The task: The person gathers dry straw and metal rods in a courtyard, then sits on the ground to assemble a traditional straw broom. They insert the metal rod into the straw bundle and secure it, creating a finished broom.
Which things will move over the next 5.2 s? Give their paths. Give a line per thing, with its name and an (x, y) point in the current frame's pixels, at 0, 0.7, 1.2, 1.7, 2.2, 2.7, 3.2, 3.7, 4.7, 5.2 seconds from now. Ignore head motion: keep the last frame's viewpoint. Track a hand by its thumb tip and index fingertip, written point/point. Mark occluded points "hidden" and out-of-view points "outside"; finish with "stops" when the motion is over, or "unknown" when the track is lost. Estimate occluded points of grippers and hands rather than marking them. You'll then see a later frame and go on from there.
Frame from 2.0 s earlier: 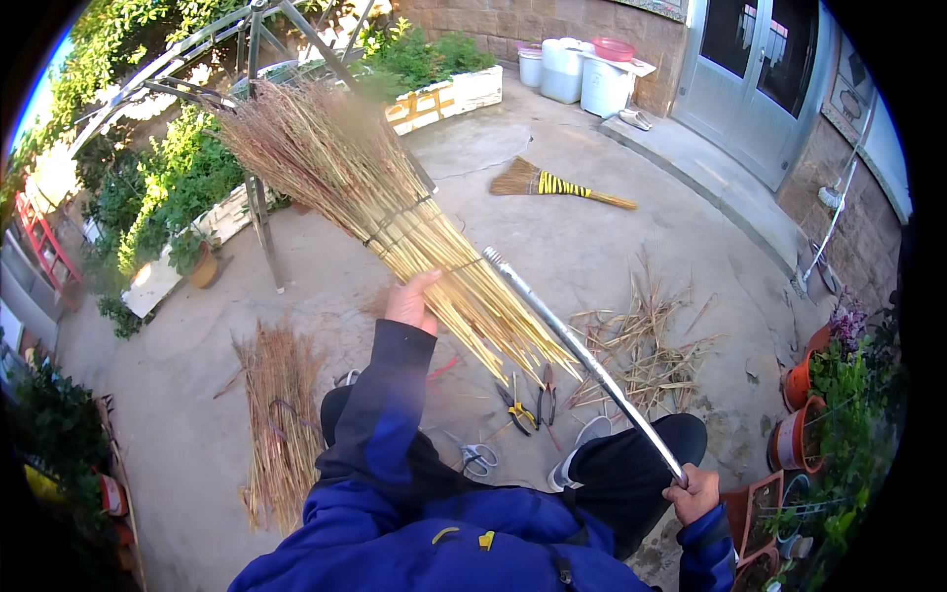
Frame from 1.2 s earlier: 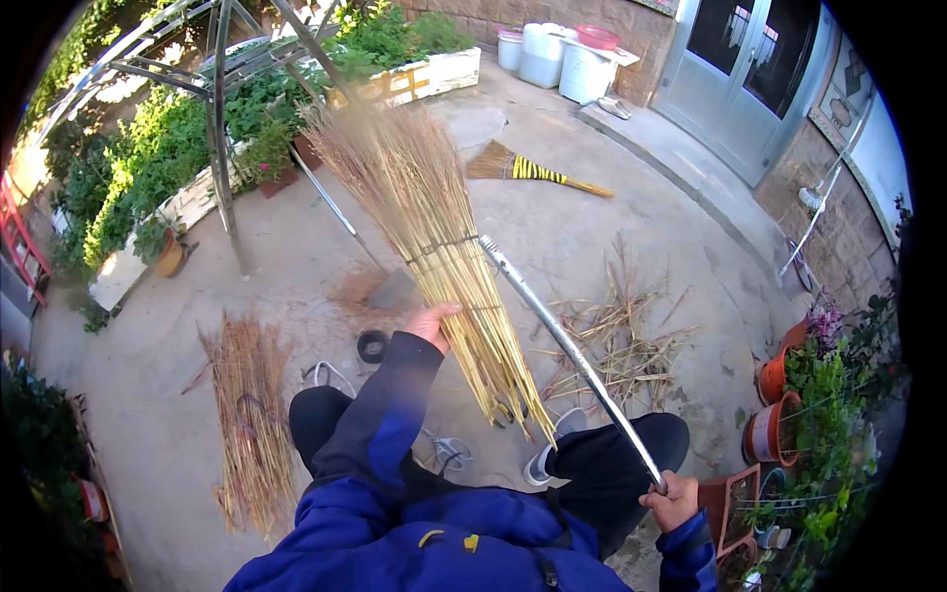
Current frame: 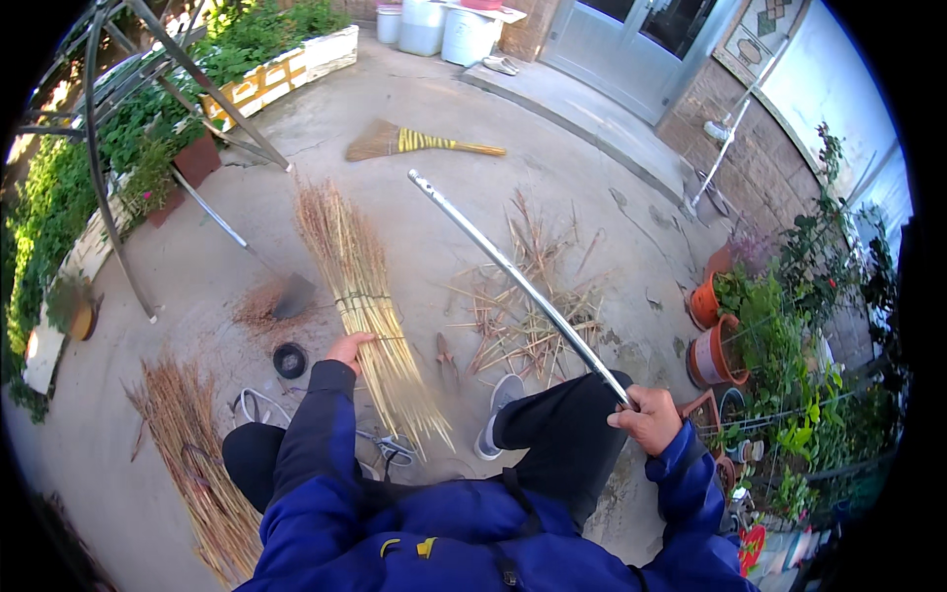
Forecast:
tied straw broom head: (367, 308) (376, 334) (369, 380) stops
shiny metal rod: (550, 311) (563, 342) (496, 337) (510, 298) (525, 293) (557, 308) (536, 321) (510, 329) stops
left hand: (369, 336)/(374, 330) (382, 351)/(379, 359) (383, 268)/(407, 255) (390, 282)/(404, 249) (326, 287)/(338, 269) (312, 294)/(324, 294) (305, 291)/(314, 296) (317, 293)/(327, 271) (339, 302)/(342, 287) (326, 303)/(329, 293)
right hand: (618, 418)/(631, 418) (590, 436)/(598, 438) (585, 419)/(597, 416) (593, 328)/(600, 325) (619, 298)/(624, 298) (641, 315)/(653, 307) (629, 335)/(637, 324) (606, 359)/(618, 355) (599, 352)/(607, 347) (597, 348)/(607, 342)

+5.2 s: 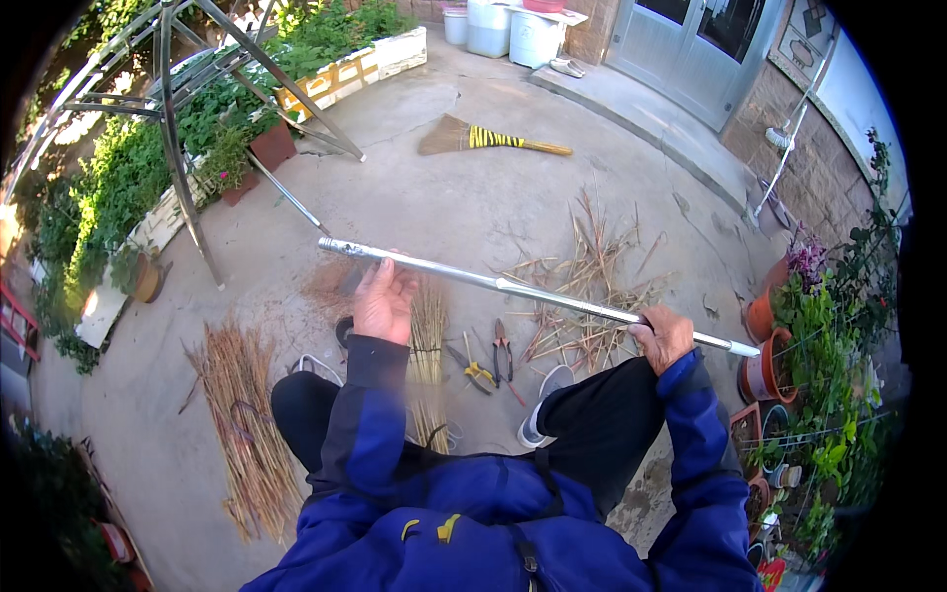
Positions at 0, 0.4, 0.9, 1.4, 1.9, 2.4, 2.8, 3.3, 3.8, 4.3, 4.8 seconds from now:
shiny metal rod: (547, 297) (541, 296) (518, 291) (486, 269) (466, 272) (465, 269) (468, 274) (468, 270) (473, 270) (500, 263) (484, 275)
left hand: (387, 263)/(390, 255) (382, 260)/(387, 254) (372, 262)/(381, 252) (351, 241)/(359, 231) (338, 252)/(346, 243) (330, 246)/(340, 247) (335, 245)/(341, 249) (344, 247)/(347, 243) (353, 250)/(358, 242) (319, 258)/(325, 259) (272, 256)/(285, 266)
right hand: (636, 328)/(646, 324) (630, 331)/(642, 327) (606, 320)/(616, 317) (570, 300)/(573, 295) (556, 299)/(559, 294) (551, 292)/(554, 292) (553, 291)/(559, 294) (552, 294)/(562, 299) (553, 290)/(557, 291) (592, 269)/(593, 264) (595, 280)/(602, 274)

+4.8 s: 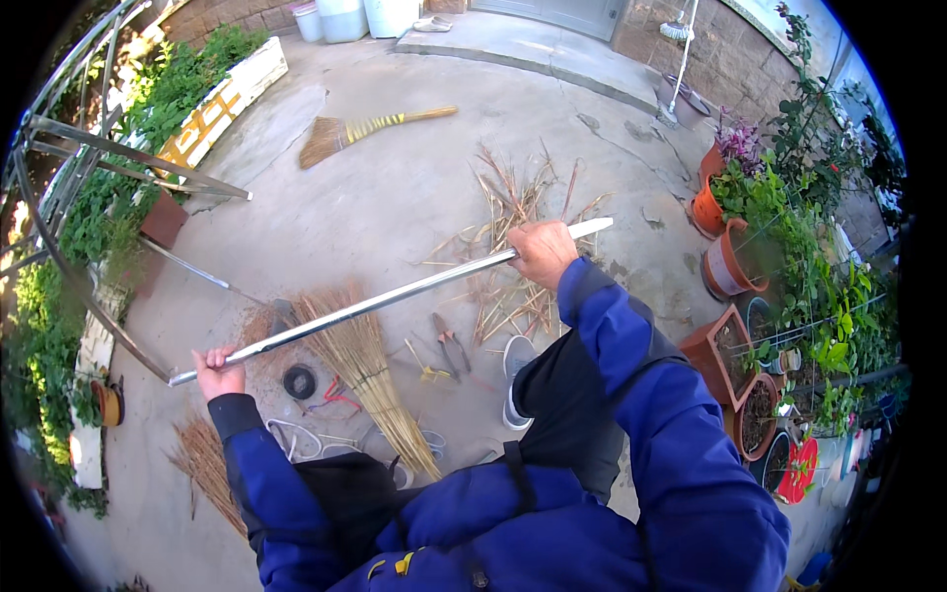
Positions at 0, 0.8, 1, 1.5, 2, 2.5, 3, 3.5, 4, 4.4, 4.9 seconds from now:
shiny metal rod: (392, 296) (345, 321) (339, 306) (330, 307) (338, 321) (330, 315) (344, 339) (323, 328) (181, 274) (164, 284) (280, 119)
left hand: (190, 354)/(204, 359) (182, 348)/(193, 356) (193, 338)/(194, 329) (186, 335)/(191, 333) (204, 350)/(217, 342) (222, 346)/(233, 337) (249, 362)/(258, 352) (211, 349)/(224, 346) (103, 324)/(109, 305) (58, 300)/(66, 272) unknown
right hand: (515, 255)/(522, 246) (494, 288)/(501, 278) (491, 286)/(501, 273) (492, 287)/(499, 275) (488, 293)/(497, 284) (486, 285)/(493, 274) (488, 308)/(494, 299) (537, 280)/(541, 274) (521, 154)/(536, 155) (512, 218)/(520, 208) (489, 214)/(490, 210)

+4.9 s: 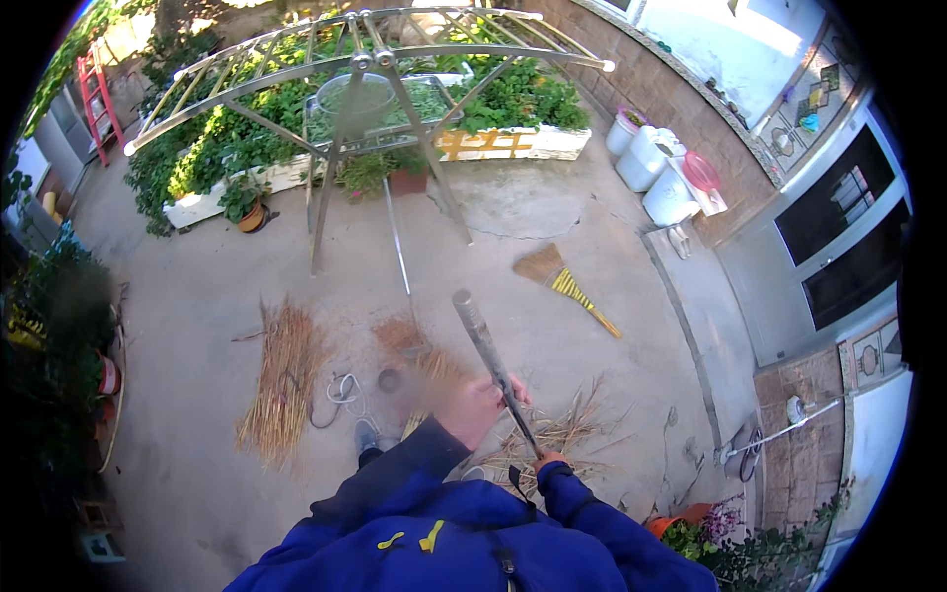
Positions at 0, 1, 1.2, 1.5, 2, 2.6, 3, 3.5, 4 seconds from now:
shiny metal rod: (515, 408) (508, 361) (505, 366) (518, 387) (493, 391) (425, 437) (308, 391) (231, 384) (170, 378)
left hand: (504, 392)/(520, 391) (365, 304)/(384, 296) (377, 307)/(390, 303) (416, 325)/(424, 330) (410, 336)/(417, 338) (339, 413)/(345, 408) (245, 371)/(252, 364) (186, 382)/(193, 373) (136, 411)/(139, 402)
right hand: (537, 463)/(541, 458) (625, 414)/(636, 405) (609, 419)/(616, 409) (535, 405)/(538, 391) (519, 411)/(521, 407) (447, 447)/(453, 445) (327, 401)/(332, 396) (250, 388)/(254, 383) (181, 375)/(181, 368)

